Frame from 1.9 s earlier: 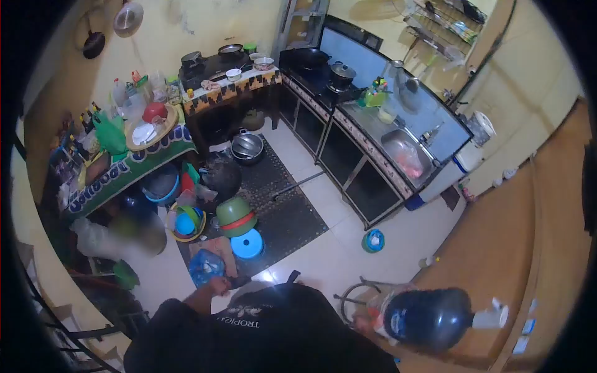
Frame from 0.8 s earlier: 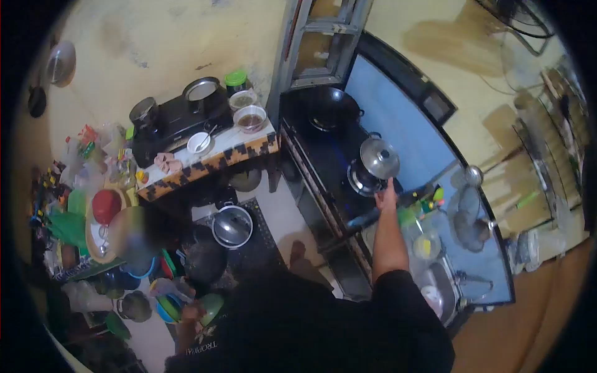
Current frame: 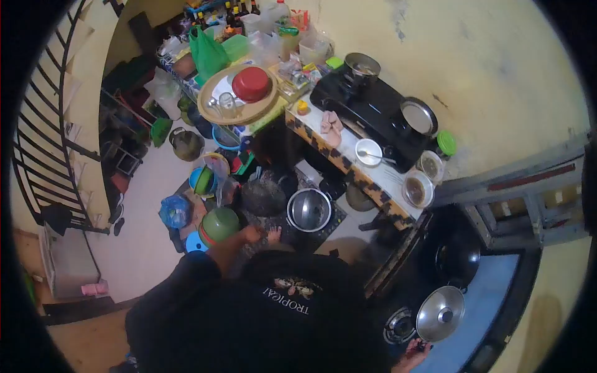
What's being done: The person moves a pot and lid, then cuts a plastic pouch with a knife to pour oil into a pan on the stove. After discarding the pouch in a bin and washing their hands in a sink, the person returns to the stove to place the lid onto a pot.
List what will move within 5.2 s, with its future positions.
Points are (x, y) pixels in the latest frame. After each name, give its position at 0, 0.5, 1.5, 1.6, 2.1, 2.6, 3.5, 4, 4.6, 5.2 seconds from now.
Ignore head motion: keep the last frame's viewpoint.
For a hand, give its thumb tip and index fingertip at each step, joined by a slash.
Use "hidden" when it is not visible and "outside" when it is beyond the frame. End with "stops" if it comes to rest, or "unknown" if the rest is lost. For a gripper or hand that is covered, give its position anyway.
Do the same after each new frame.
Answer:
steel pot with lid: (440, 314) (339, 178) (271, 164) (273, 163) (257, 184) (197, 184) (243, 107) (190, 178) (162, 241) (176, 239)
left hand: (260, 237)/(263, 235) (202, 229)/(206, 224) (213, 260)/(226, 264) (215, 262)/(224, 267) (211, 275)/(216, 278) (175, 303)/(177, 303) (191, 266)/(191, 265) (197, 271)/(200, 274) (215, 295)/(209, 290) (207, 284)/(201, 280)
right hand: (431, 340)/(426, 338) (370, 209)/(365, 213) (303, 175)/(302, 181) (304, 174)/(303, 179) (286, 188)/(291, 188) (229, 190)/(235, 192) (282, 124)/(283, 131) (230, 171)/(233, 176) (185, 237)/(189, 236) (202, 239)/(206, 237)

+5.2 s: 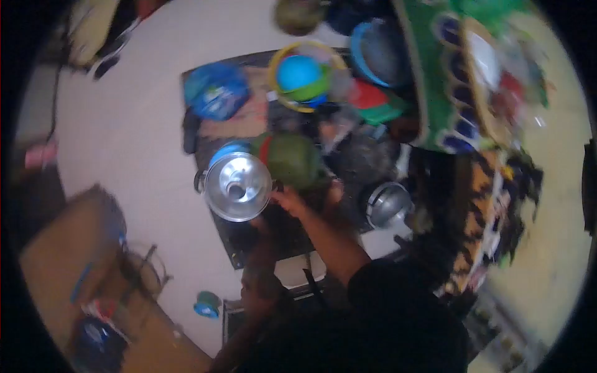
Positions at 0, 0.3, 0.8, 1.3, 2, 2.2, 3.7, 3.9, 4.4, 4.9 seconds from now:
steel pot with lid: (237, 186) (408, 228) (436, 259) (392, 240) (328, 194) stops
left hand: (280, 295)/(260, 276) (264, 282)/(260, 262) (283, 302)/(273, 287) (303, 285)/(303, 267) (281, 262)/(283, 244) (302, 259)/(297, 238) (305, 280)/(311, 266) (244, 309)/(243, 294) (277, 326)/(273, 314) (164, 352)/(160, 339)
right hand: (273, 191)/(277, 186) (412, 247)/(408, 240) (417, 278)/(417, 278) (394, 256)/(390, 256) (339, 203)/(343, 202) (337, 198)/(343, 196) (394, 307)/(395, 300) (405, 295)/(404, 288) (443, 226)/(439, 221) (338, 257)/(337, 248)

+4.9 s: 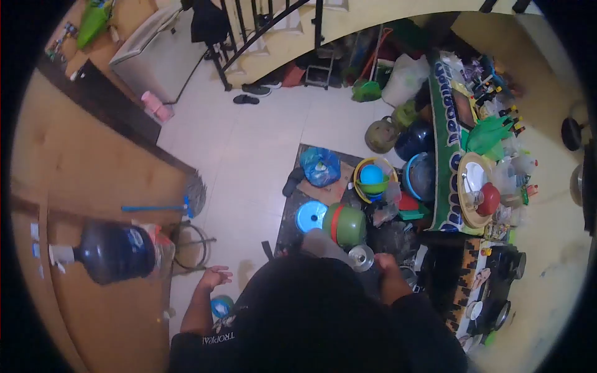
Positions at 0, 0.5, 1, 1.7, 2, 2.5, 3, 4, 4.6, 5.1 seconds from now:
green plastic bag: (488, 134) (488, 134) (488, 134) (488, 134) (483, 132) (487, 132) (489, 134) (482, 140) (491, 132) (496, 124)
yellow cooking oil pouch: hidden hidden hidden hidden hidden hidden (498, 120) hidden hidden (536, 99)
left hand: (225, 277)/(227, 269) (218, 138)/(225, 134) (252, 90)/(256, 91) (403, 53)/(402, 58) (459, 79)/(458, 82) (493, 118)/(499, 121) (502, 108)/(502, 112) (498, 106)/(499, 108) (510, 116)/(510, 118) (512, 108)/(513, 103)
right hand: (372, 257)/(371, 255) (354, 211)/(354, 207) (414, 118)/(419, 124) (504, 104)/(512, 112) (499, 120)/(505, 121) (498, 122)/(503, 128) (498, 130)/(503, 134) (485, 127)/(486, 130) (508, 120)/(509, 121) (542, 89)/(543, 89)

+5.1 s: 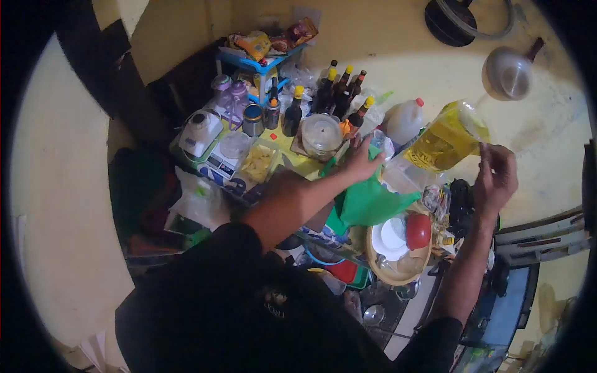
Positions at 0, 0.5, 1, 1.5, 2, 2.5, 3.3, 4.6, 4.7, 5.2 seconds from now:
yellow cooking oil pouch: (447, 138) (330, 213) (293, 209) (301, 204) (309, 200) (317, 195) (306, 190) (310, 193) stops
green-handled knife: (333, 160) (333, 160) (333, 160) (334, 161) (334, 159) (340, 179) (339, 234) (327, 222) stops
left hand: (379, 155)/(368, 133) (295, 237)/(302, 221) (289, 190)/(291, 188) (331, 185)/(334, 177) (329, 200)/(326, 180) (315, 199)/(316, 192) (300, 175)/(302, 169) (341, 186)/(341, 183) stops
right hand: (485, 147)/(489, 150) (370, 194)/(374, 199) (312, 223)/(313, 222) (324, 168)/(329, 160) (327, 158)/(335, 153) (334, 191)/(341, 185) (335, 258)/(332, 260) (335, 240)/(341, 227) (335, 240)/(340, 228) (341, 232)/(345, 220)

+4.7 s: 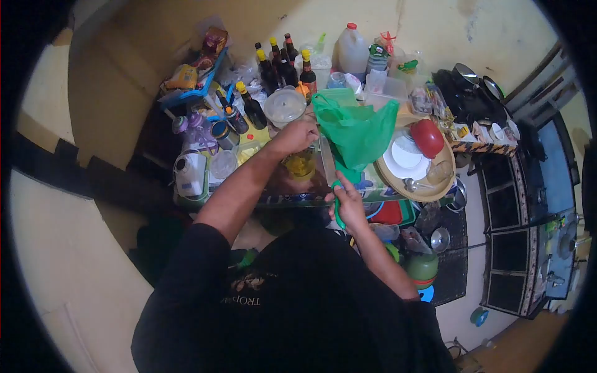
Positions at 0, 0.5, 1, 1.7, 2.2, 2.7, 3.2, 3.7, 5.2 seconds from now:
yellow cooking oil pouch: (300, 161) (301, 163) (300, 165) (300, 162) (300, 164) (301, 159) (305, 159) (307, 159) (314, 160)
green-handled knife: (331, 177) (333, 174) (318, 171) (320, 167) (320, 165) (319, 162) (319, 162) (326, 162) (280, 179)
right hand: (337, 187)/(338, 173) (339, 176)/(338, 164) (323, 173)/(324, 159) (323, 178)/(324, 163) (316, 173)/(317, 159) (316, 176)/(316, 162) (316, 171)/(317, 158) (316, 177)/(316, 163) (287, 189)/(281, 175)

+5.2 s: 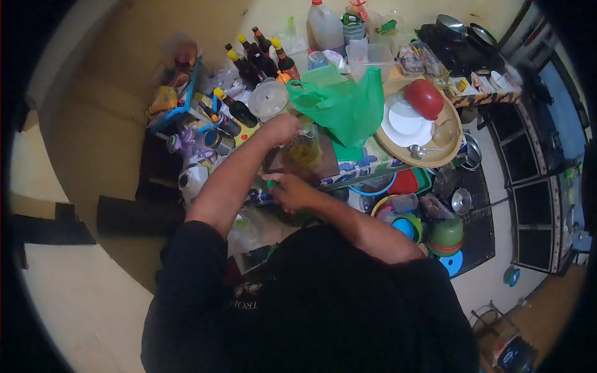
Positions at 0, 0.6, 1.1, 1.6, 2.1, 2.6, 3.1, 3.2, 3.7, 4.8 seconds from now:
yellow cooking oil pouch: (304, 148) (294, 154) (290, 150) (284, 150) (285, 149) (288, 152) (336, 222) (362, 253) (443, 361) (542, 330)
green-handled knife: (267, 179) (320, 153) (315, 151) (309, 148) (309, 148) (309, 148) hidden hidden hidden hidden
left hand: (299, 134)/(294, 132) (282, 144)/(283, 144) (287, 140)/(284, 139) (247, 143)/(254, 141) (267, 152)/(269, 146) (273, 154)/(273, 152) (319, 212)/(318, 209) (343, 242)/(342, 239) (442, 353)/(443, 352) (549, 322)/(548, 321)
right hand: (277, 187)/(269, 174) (332, 164)/(328, 149) (294, 152)/(295, 123) (298, 139)/(298, 137) (299, 137)/(300, 136) (302, 139)/(303, 137) (367, 226)/(366, 222) (389, 264)/(389, 259) (445, 367)/(446, 365) (540, 338)/(539, 339)

